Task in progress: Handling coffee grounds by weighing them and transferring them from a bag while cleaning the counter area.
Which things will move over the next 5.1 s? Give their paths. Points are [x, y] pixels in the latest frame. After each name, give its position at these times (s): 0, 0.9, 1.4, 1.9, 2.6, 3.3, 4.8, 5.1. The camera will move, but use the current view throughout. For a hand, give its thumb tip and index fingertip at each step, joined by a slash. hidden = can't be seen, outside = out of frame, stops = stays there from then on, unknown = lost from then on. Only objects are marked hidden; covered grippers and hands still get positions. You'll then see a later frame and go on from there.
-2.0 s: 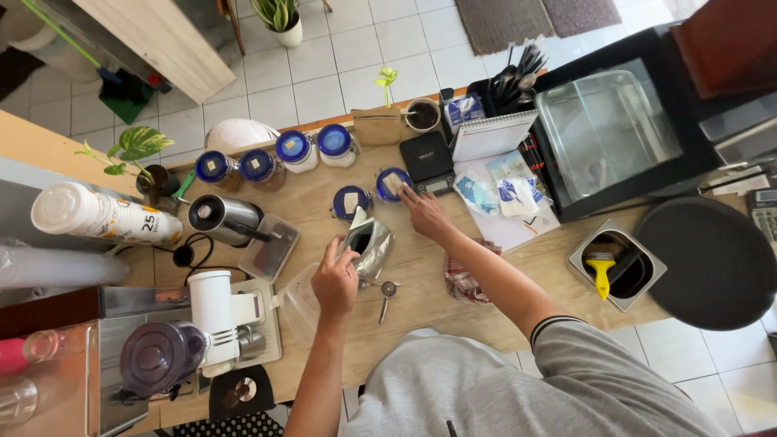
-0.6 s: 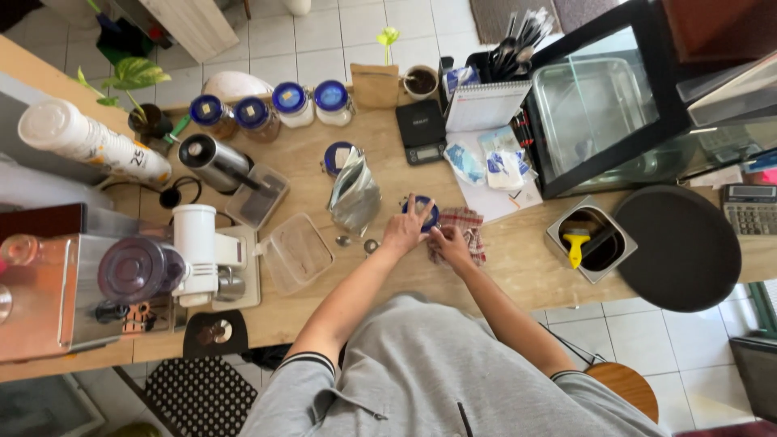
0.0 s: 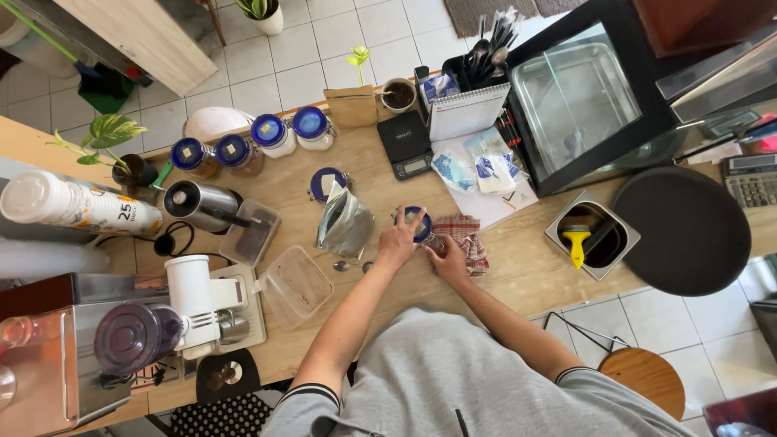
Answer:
silver foil coffee bag: [345, 223] [345, 223] [345, 223] [345, 223] [345, 223] [338, 220] [383, 242] [387, 241]
glass jar with blue hinged lid: [418, 228] [413, 217] [403, 226] [402, 247] stops
metal measuring scoop: [367, 267] hidden hidden [359, 267] [402, 282] [396, 248] hidden hidden
left hand: [421, 244]/[425, 207] [396, 195]/[394, 188] [401, 212]/[385, 202] [368, 291]/[353, 281] [399, 304]/[396, 304] [348, 237]/[328, 220] [353, 256]/[339, 251] [338, 247]/[352, 261]
right hand: [419, 251]/[431, 238] [438, 244]/[438, 249] [433, 249]/[434, 254] [417, 282]/[417, 283] [399, 290]/[398, 291] [400, 248]/[402, 241] [400, 261]/[401, 260] [402, 262]/[403, 261]

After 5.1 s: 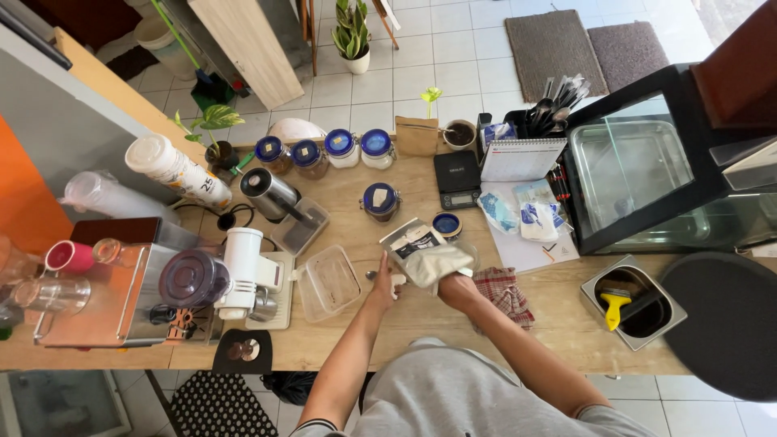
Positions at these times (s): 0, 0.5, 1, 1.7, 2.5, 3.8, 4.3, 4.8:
silver foil coffee bag: [426, 255] [433, 276] [429, 253] [419, 262] [399, 233] [408, 233] [423, 243] [427, 244]
metal measuring scoop: hidden hidden hidden hidden [468, 232] [457, 247] hidden hidden
left hand: [382, 247]/[389, 266] [389, 243]/[396, 256] [381, 242]/[391, 253] [376, 242]/[389, 251] [357, 240]/[364, 251] [362, 236]/[369, 249] [371, 233]/[372, 247] [378, 237]/[376, 246]
right hand: [438, 276]/[439, 275] [460, 298]/[462, 298] [452, 291]/[457, 291] [437, 285]/[444, 287] [507, 228]/[488, 225] [465, 249]/[455, 248] [457, 259]/[458, 265] [440, 265]/[441, 274]

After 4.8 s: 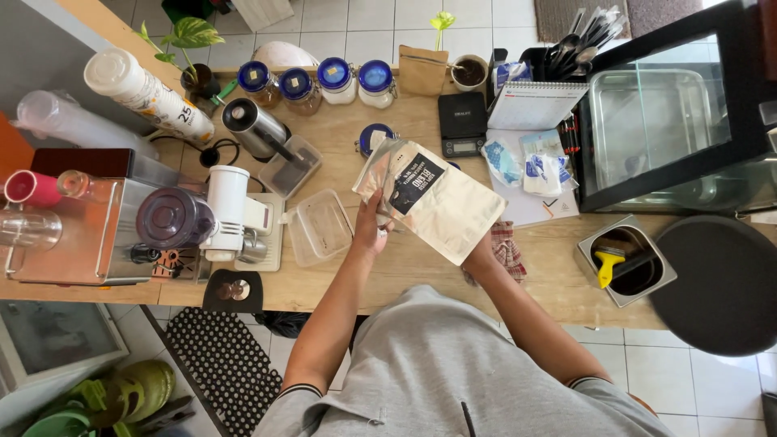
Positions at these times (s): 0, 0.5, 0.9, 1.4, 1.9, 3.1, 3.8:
silver foil coffee bag: [431, 199] [429, 200] [429, 188] [409, 180] [395, 184] [406, 187] [406, 185]
metal measuring scoop: hidden hidden hidden [472, 181] [483, 203] [469, 201] [467, 191]
left hand: [380, 190]/[376, 200] [383, 189]/[382, 203] [375, 187]/[379, 203] [361, 192]/[368, 203] [354, 198]/[361, 214] [361, 195]/[364, 210] [372, 199]/[374, 215]
right hand: [444, 222]/[444, 231] [446, 207]/[444, 218] [459, 201]/[457, 214] [508, 180]/[495, 178] [507, 202]/[498, 200] [483, 203]/[469, 196] [489, 208]/[475, 204]

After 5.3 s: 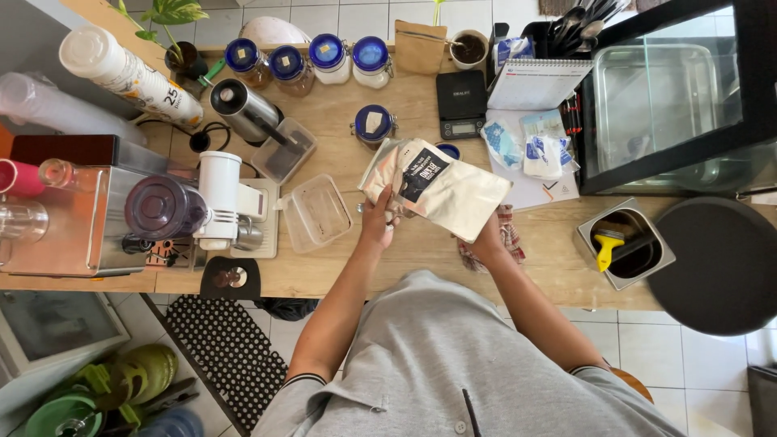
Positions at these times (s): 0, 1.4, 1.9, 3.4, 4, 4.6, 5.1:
silver foil coffee bag: [438, 188] [396, 163] [404, 192] [410, 244] [405, 256] [441, 277] [483, 258]
metal measuring scoop: hidden [468, 164] [492, 181] hidden [437, 267] [471, 276] [571, 249]
left hand: [389, 185]/[384, 194] [354, 180]/[365, 183] [366, 198]/[374, 197] [375, 236]/[384, 249] [381, 243]/[401, 253] [416, 236]/[444, 253] [423, 247]/[446, 249]
right hand: [457, 217]/[457, 214] [510, 162]/[492, 160] [520, 183]/[507, 180] [425, 254]/[448, 228] [430, 267]/[421, 252] [468, 273]/[454, 256] [561, 264]/[546, 225]

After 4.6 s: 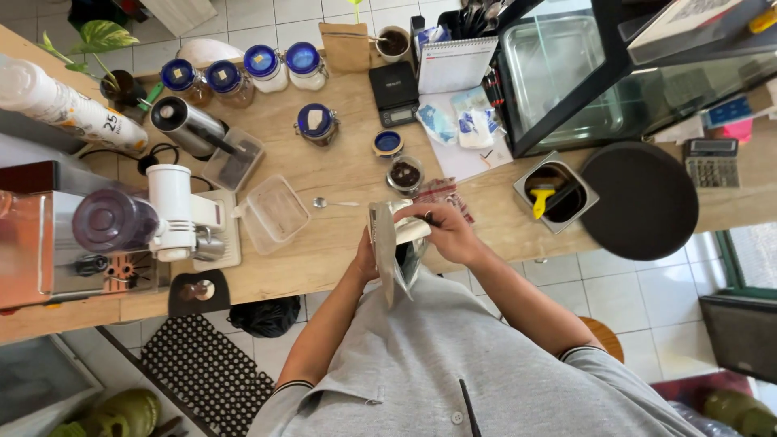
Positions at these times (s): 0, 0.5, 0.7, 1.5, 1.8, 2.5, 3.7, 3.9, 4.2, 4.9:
silver foil coffee bag: [395, 246] [432, 225] [433, 238] [393, 213] [381, 206] [382, 200] [353, 170] [344, 172] [342, 171] [361, 180]
metal measuring scoop: [413, 231] [496, 190] [499, 203] hidden hidden hidden [438, 141] [430, 164] [413, 178] hidden
left hand: [369, 218]/[399, 230] [380, 230]/[403, 229] [379, 238]/[399, 237] [348, 220]/[367, 228] [336, 204]/[355, 213] [336, 182]/[352, 195] [311, 183]/[336, 191] [309, 186]/[338, 194] [311, 182]/[340, 194] [321, 177]/[344, 196]
right hand: [410, 228]/[394, 215] [491, 205]/[471, 172] [501, 213]/[473, 178] [461, 186]/[443, 202] [418, 191]/[419, 196] [385, 216]/[390, 209] [464, 140]/[455, 140] [443, 161]/[442, 161] [416, 189]/[411, 181] [390, 170]/[386, 175]

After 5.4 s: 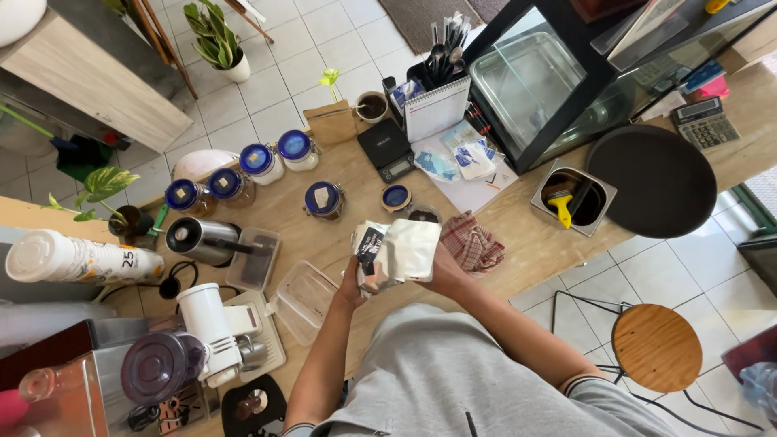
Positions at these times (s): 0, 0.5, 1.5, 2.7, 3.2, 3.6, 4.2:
silver foil coffee bag: [395, 252] [409, 237] [367, 230] [395, 254] [402, 236] [372, 229] [376, 229]
metal measuring scoop: hidden hidden [433, 213] hidden hidden [447, 190] [435, 208]
left hand: [355, 253]/[375, 256] [357, 251]/[377, 250] [339, 255]/[364, 253] [361, 250]/[377, 254] [354, 249]/[374, 247] [341, 254]/[364, 251] [343, 254]/[368, 254]
right hand: [411, 258]/[411, 251] [432, 242]/[436, 235] [442, 216]/[437, 212] [402, 256]/[411, 256] [433, 221]/[436, 221] [470, 183]/[461, 184] [439, 217]/[434, 210]

